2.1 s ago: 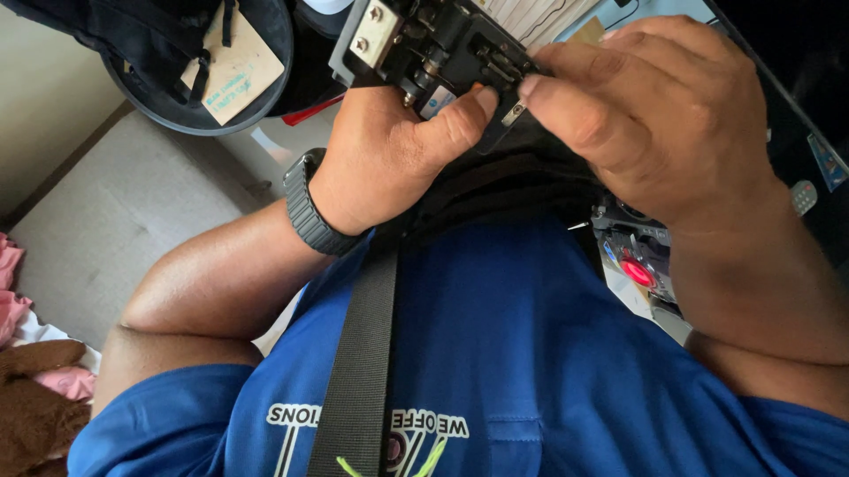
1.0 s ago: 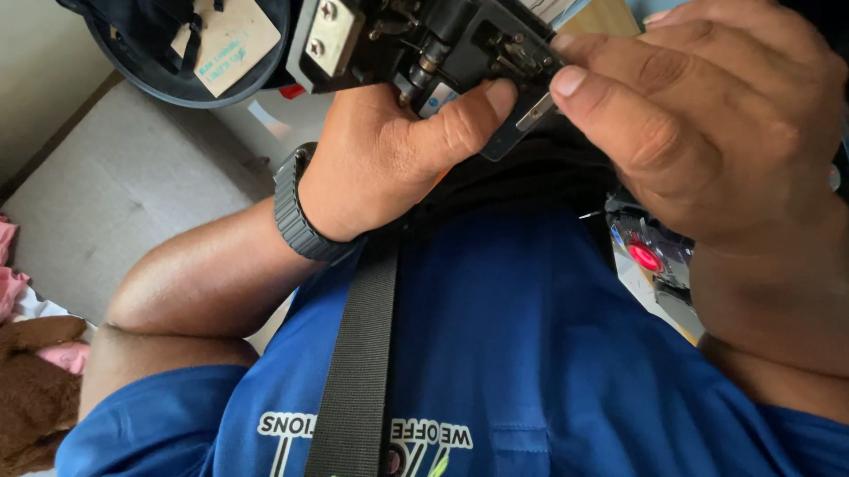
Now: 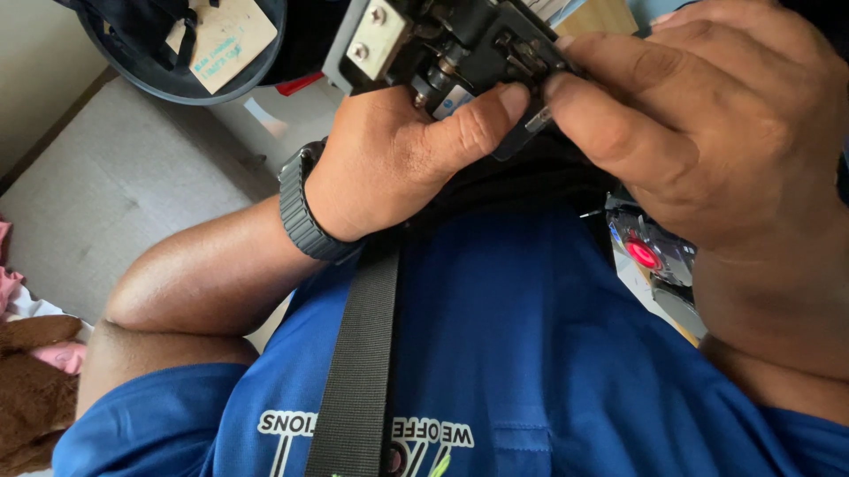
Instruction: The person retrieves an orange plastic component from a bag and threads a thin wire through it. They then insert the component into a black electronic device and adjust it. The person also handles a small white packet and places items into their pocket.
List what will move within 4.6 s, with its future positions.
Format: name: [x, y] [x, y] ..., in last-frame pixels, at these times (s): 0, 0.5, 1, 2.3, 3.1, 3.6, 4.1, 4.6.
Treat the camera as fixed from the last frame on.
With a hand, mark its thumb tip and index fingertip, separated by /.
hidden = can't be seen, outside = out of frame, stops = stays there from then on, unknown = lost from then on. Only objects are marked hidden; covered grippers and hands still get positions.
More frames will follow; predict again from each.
black fiber cleaver: [458, 56] [453, 57] [445, 58] [612, 61] [645, 242] [566, 187] [502, 144] [525, 163]
orange plastic fiber guide: hidden hidden hidden [458, 16] outside [521, 89] [531, 9] [581, 39]
left hand: [503, 112]/[503, 89] [513, 107]/[499, 91] [509, 109]/[505, 88] [448, 37]/outside [403, 6]/outside [509, 163]/[502, 125] [525, 86]/[525, 61] [526, 77]/outside
right hand: [578, 92]/[559, 78] [595, 101]/[630, 97] [612, 104]/[633, 94] [571, 153]/[657, 24] [698, 308]/[678, 186] [542, 253]/[618, 160] [492, 187]/[524, 90] [565, 76]/outside

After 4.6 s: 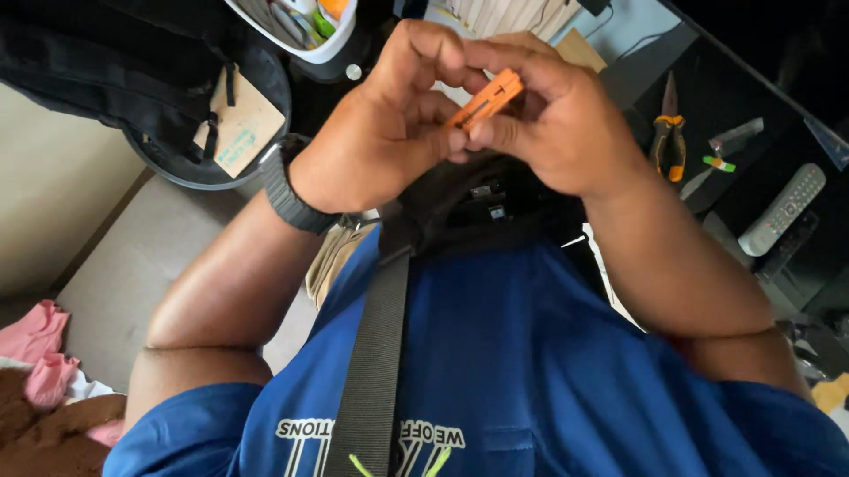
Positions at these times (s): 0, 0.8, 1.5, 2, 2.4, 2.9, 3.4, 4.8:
orange plastic fiber guide: [486, 102] [494, 100] [496, 102] [493, 112] [491, 104] [612, 52] [691, 170] [678, 113]
thin black cable with orange tip: hidden [450, 124] [470, 120] [471, 118] [471, 116] [476, 67] [438, 68] [433, 59]
left hand: [455, 133]/[456, 77] [443, 135]/[434, 125] [466, 124]/[453, 115] [470, 123]/[468, 105] [470, 119]/[464, 108] [449, 95]/[443, 87] [425, 89]/[427, 82] [425, 75]/[426, 71]
right hand: [477, 129]/[469, 57] [461, 135]/[463, 99] [461, 143]/[461, 108] [453, 151]/[472, 116] [454, 138]/[462, 106] [588, 66]/[582, 42] [690, 184]/[700, 175] [668, 152]/[679, 143]

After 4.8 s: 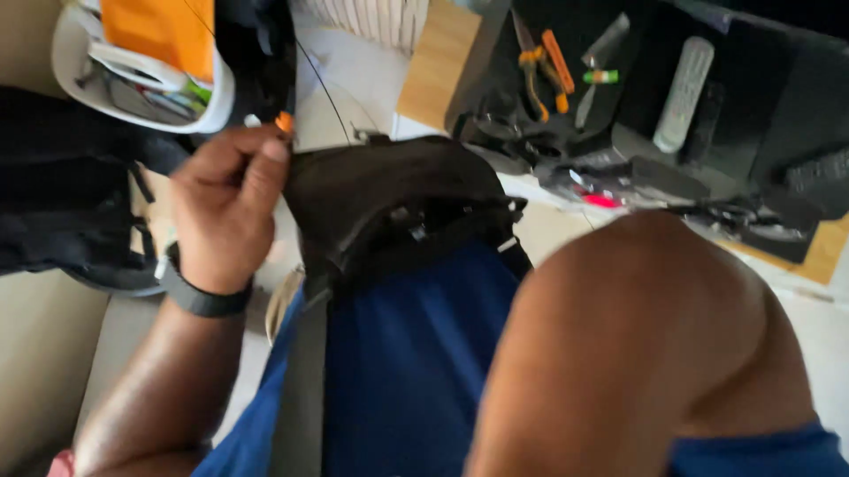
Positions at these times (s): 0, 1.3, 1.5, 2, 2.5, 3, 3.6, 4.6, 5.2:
thin black cable with orange tip: [284, 123] [314, 107] [334, 114] [281, 148] [271, 177] [270, 183] [199, 171] [394, 167] [419, 160]
green fiber connector: [601, 77] [645, 68] [515, 68] [342, 95] [284, 126] [277, 130] [197, 169] [390, 161] [514, 96]
left hand: [280, 141]/[285, 135] [310, 153]/[321, 133] [322, 150]/[319, 135] [278, 161]/[277, 149] [268, 192]/[278, 183] [271, 197]/[273, 179] [204, 186]/[210, 173] [391, 180]/[395, 170] [421, 170]/[420, 161]
right hand: [542, 122]/[550, 110] [643, 90]/[657, 86] [518, 91]/[533, 77] [370, 128]/[355, 82] [297, 180]/[275, 144] [285, 156]/[296, 100] [313, 232]/[321, 222] [451, 179]/[445, 142] [522, 106]/[528, 80]

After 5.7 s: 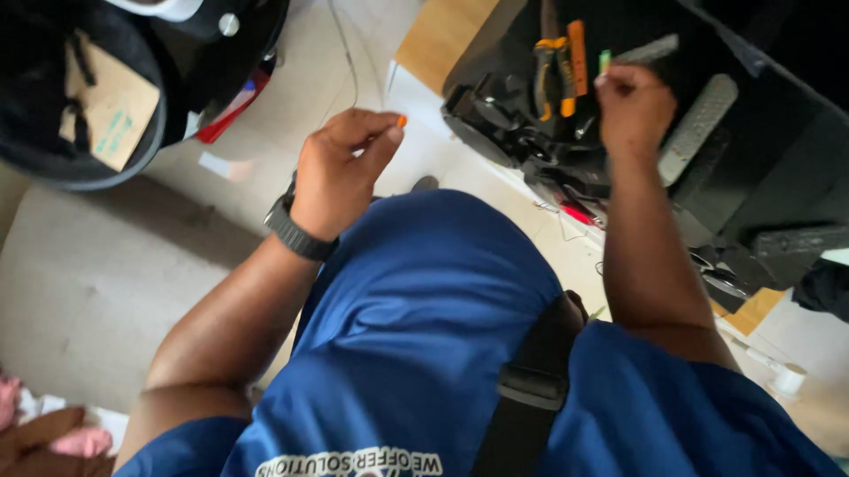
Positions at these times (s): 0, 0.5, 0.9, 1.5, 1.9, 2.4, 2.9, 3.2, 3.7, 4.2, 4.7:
thin black cable with orange tip: [401, 122] [301, 138] [281, 208] [291, 231] [288, 237] [313, 286] [318, 285] [296, 276] [275, 227] [286, 177] [289, 190]
green fiber connector: [604, 65] [551, 112] stops
clear plastic bag of packets: hidden hidden hidden hidden hidden hidden hidden hidden [283, 271] [269, 221] [284, 237]
left hand: [397, 135]/[398, 125] [297, 157]/[294, 142] [306, 284]/[289, 260] [308, 278]/[308, 255] [297, 299]/[300, 297] [281, 300]/[281, 300] [290, 317]/[290, 297] [281, 304]/[279, 300] [262, 261]/[258, 255] [272, 241]/[273, 229] [298, 241]/[291, 254]
right hand: [605, 80]/[615, 73] [310, 163]/[306, 156] [297, 215]/[291, 213] [300, 235]/[302, 234] [301, 237]/[301, 238] [316, 287]/[311, 288] [322, 286]/[323, 285] [300, 282]/[301, 285] [283, 258]/[286, 251] [288, 236]/[300, 221] [286, 237]/[291, 225]

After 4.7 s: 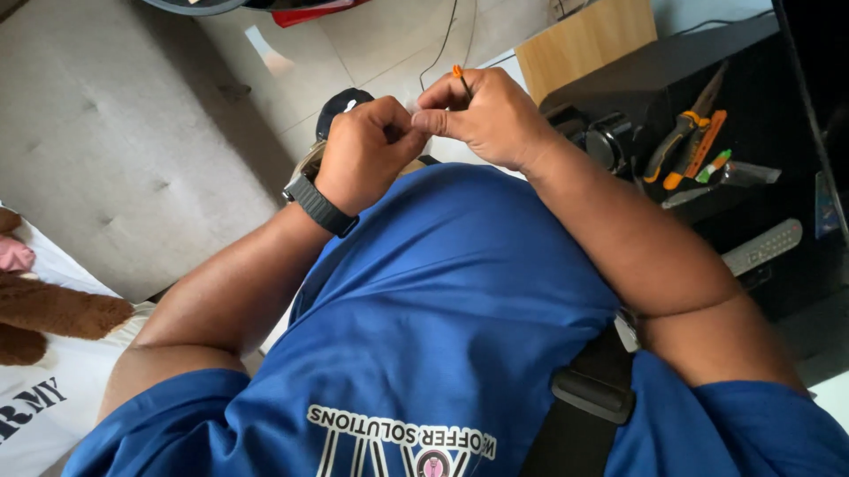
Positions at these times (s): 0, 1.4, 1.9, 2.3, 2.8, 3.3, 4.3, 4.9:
thin black cable with orange tip: [456, 72] [485, 106] [507, 111] [485, 128] [473, 150] [480, 159] [498, 97] [539, 77]
clear plastic bag of packets: [413, 115] [427, 97] [447, 97] [440, 105] [429, 112] [432, 111] [433, 109] [339, 169]
left hand: [426, 130]/[405, 136] [408, 111]/[378, 57] [417, 100]/[429, 61] [411, 92]/[435, 70] [392, 74]/[430, 91] [408, 82]/[427, 75] [429, 112]/[438, 80] [332, 181]/[332, 175]
right hand: [419, 118]/[424, 108] [445, 106]/[443, 86] [460, 111]/[456, 88] [463, 112]/[458, 103] [437, 132]/[425, 105] [453, 122]/[461, 116] [459, 102]/[468, 91] [490, 83]/[498, 74]

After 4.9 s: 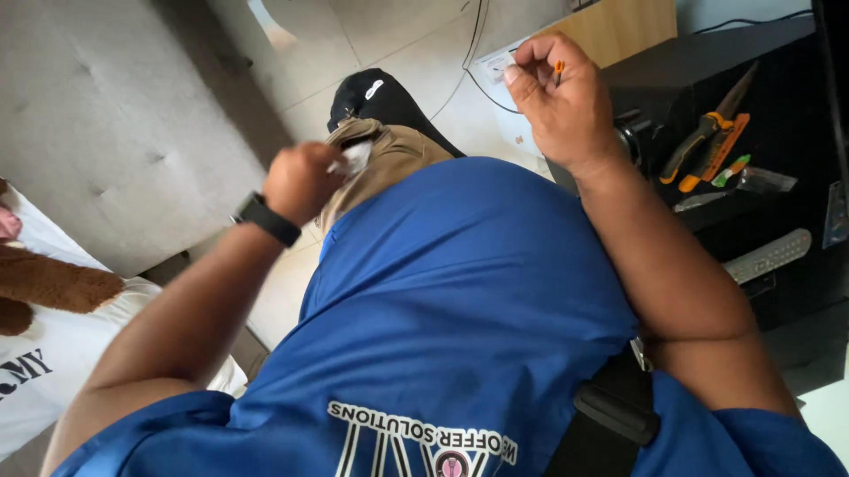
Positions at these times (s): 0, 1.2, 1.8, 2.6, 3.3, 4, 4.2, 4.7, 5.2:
thin black cable with orange tip: [558, 68] [536, 73] [531, 74] [535, 77] [558, 125] [600, 103] [592, 90] [642, 128] [722, 154]
clear plastic bag of packets: [350, 160] [323, 146] [337, 134] hidden hidden hidden hidden hidden hidden
small white packet: [499, 66] [482, 80] [477, 83] [463, 103] [501, 98] [517, 96] [523, 99] [577, 108] [659, 106]
left hand: [343, 173]/[343, 166] [315, 147]/[319, 138] [316, 145]/[324, 130] [354, 112]/[343, 83] [496, 88]/[491, 94] [506, 84]/[503, 86] [519, 99]/[515, 93] [580, 105]/[570, 100] [666, 60]/[667, 42]
right hand: [508, 73]/[517, 65] [488, 81]/[495, 74] [485, 85]/[492, 77] [476, 104]/[477, 94] [506, 94]/[523, 87] [540, 112]/[536, 104] [510, 116]/[514, 98] [573, 116]/[579, 112] [669, 119]/[672, 109]

